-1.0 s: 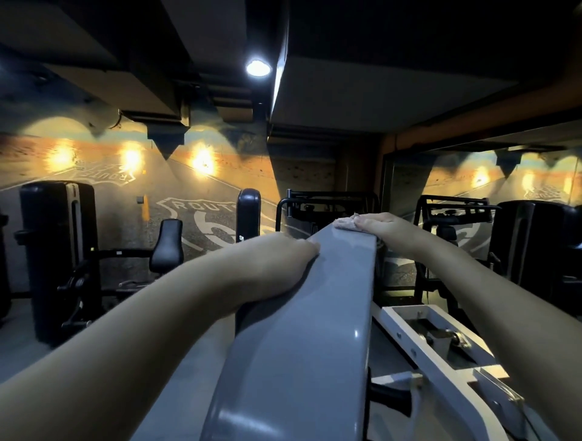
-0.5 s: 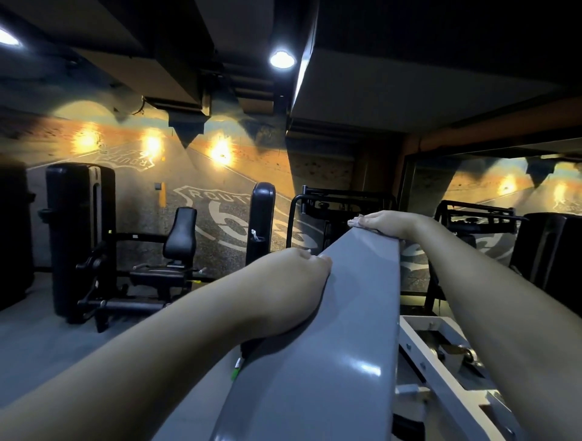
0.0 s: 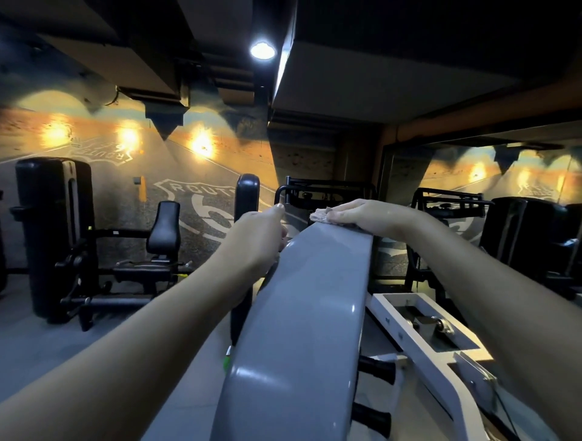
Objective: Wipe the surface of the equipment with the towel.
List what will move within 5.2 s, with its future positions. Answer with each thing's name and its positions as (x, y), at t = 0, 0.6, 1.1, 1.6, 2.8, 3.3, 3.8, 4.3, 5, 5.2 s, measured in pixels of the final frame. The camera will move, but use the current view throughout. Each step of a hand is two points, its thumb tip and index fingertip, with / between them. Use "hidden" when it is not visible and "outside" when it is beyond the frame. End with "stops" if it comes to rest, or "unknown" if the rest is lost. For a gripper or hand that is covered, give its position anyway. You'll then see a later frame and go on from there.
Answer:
small pale pink towel: (322, 216) (264, 283) (258, 414) (336, 240) hidden (331, 217) (299, 260) (291, 352) outside (228, 421)
left hand: (268, 205)/(286, 228) (243, 201)/(271, 236) (246, 246)/(273, 254) (315, 227)/(310, 208) unknown
right hand: (323, 216)/(316, 224) (270, 287)/(248, 262) (294, 419)/(244, 377) (357, 192)/(328, 185) unknown

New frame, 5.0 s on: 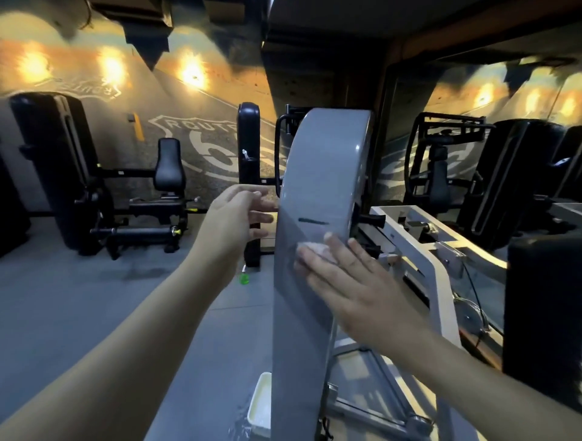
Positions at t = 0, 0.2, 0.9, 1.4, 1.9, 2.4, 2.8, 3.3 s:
small pale pink towel: (316, 252) (289, 189) (209, 297) (175, 343) (208, 279) (272, 254) (300, 283) (259, 347)
left hand: (251, 199)/(270, 195) (232, 240)/(245, 232) (227, 286)/(238, 286) (167, 326)/(172, 338) (201, 279)/(207, 281) (269, 248)/(269, 252) (296, 274)/(299, 278) (265, 337)/(263, 337)
right hand: (331, 276)/(306, 256) (311, 209)/(300, 180) (266, 315)/(256, 295) (170, 327)/(175, 328) (207, 274)/(207, 277) (280, 253)/(280, 257) (306, 294)/(297, 293) (251, 361)/(250, 357)

